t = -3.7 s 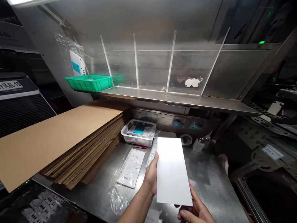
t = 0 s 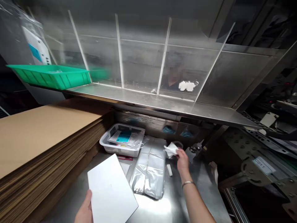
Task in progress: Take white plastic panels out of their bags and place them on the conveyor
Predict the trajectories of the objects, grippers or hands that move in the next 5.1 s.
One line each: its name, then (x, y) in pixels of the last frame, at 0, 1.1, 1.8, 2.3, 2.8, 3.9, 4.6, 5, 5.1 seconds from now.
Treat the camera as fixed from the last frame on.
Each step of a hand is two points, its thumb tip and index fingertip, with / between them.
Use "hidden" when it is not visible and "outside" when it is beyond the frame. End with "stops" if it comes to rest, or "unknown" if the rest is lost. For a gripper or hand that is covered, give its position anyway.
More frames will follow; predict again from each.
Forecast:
white plastic panel: hidden (156, 177) (145, 174) (138, 179) (141, 184) (124, 198) (154, 190) (153, 200) (150, 194)
white wiping cloth: (171, 149) (197, 147) (146, 196) (138, 206) outside (150, 162) hidden hidden hidden
right hand: (178, 149)/(177, 152) (197, 152)/(192, 149) (163, 202)/(150, 188) (159, 208)/(143, 194) (160, 213)/(143, 202) (157, 157)/(158, 153) (156, 187)/(144, 188) unknown

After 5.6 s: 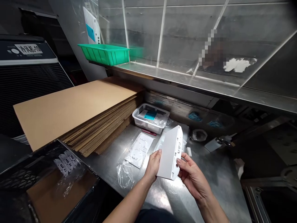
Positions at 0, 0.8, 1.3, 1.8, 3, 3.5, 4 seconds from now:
white plastic panel: (170, 152) (179, 158) (171, 153) (158, 141) (177, 157) (170, 168) (166, 175)
small white block: (189, 152) (189, 152) (189, 152) (189, 152) hidden (190, 149) (203, 152)
left hand: (162, 149)/(168, 152) (172, 187)/(163, 145) (166, 158)/(156, 139) (142, 134)/(151, 139) (169, 167)/(162, 148) unknown

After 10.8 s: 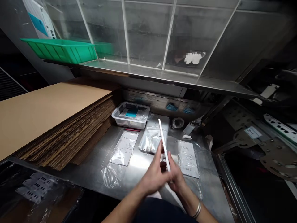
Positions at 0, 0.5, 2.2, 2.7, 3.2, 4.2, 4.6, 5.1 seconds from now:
white plastic panel: (164, 147) (165, 149) (161, 157) (158, 159) (122, 144) hidden hidden hidden
clear plastic bag: hidden hidden hidden hidden hidden hidden (225, 170) (224, 143)
left hand: (173, 165)/(162, 142) (170, 163)/(158, 144) (160, 191)/(151, 142) (158, 181)/(147, 142) (106, 138)/(123, 137) unknown

